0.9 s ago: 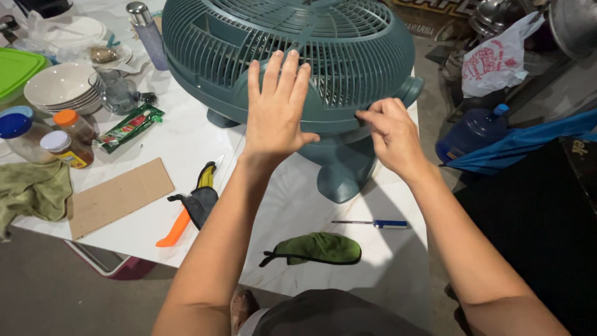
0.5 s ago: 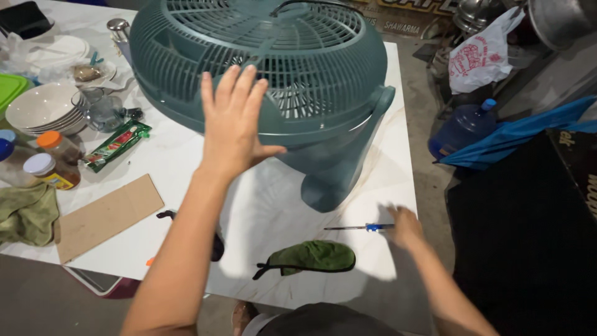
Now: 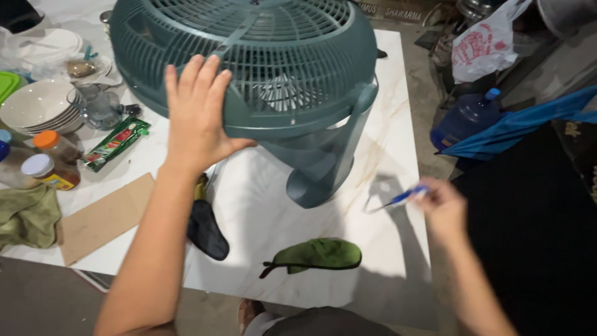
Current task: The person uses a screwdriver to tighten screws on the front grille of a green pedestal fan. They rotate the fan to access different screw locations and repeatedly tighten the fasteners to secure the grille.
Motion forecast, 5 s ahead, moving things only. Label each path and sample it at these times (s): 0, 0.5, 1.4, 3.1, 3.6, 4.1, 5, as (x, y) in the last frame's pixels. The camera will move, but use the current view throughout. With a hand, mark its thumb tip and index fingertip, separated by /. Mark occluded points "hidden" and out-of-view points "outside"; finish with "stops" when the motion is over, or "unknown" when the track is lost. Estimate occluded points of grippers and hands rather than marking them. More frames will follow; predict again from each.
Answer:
dark green electric fan: (257, 79) (240, 79) (224, 77) stops
blue and white screwdriver: (396, 200) (373, 65) (322, 60) (290, 55) (304, 59) (315, 62) (296, 56)
left hand: (251, 145)/(225, 74) (259, 145)/(234, 83) (260, 147)/(236, 82) (257, 146)/(236, 85) (255, 151)/(235, 83) (334, 76)/(316, 68) (326, 75)/(313, 65)
right hand: (412, 199)/(421, 186) (428, 30)/(443, 5) (359, 25)/(362, 28) outside unknown

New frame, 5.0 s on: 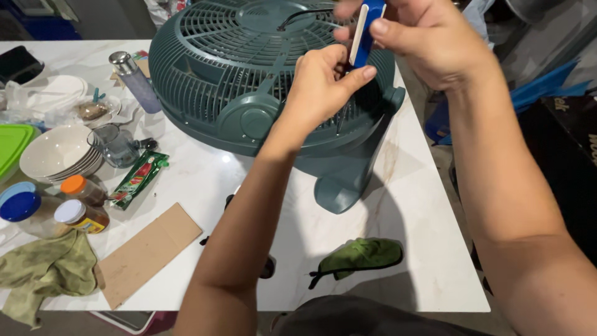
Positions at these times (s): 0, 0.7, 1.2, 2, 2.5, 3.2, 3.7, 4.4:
blue and white screwdriver: (357, 62) (359, 69) (367, 62) (363, 65) (360, 57) (354, 64) (374, 72) (360, 69)
left hand: (372, 76)/(355, 69) (317, 133)/(323, 94) (316, 144)/(323, 96) (315, 143)/(321, 92) (314, 144)/(320, 92) (315, 140)/(321, 91) (308, 135)/(319, 95) (313, 141)/(320, 94)
right hand: (368, 25)/(361, 9) (370, 25)/(371, 17) outside/(375, 2) (385, 4)/(377, 8) (369, 21)/(369, 2) (359, 1)/(353, 10) (387, 16)/(393, 11) (362, 29)/(368, 15)

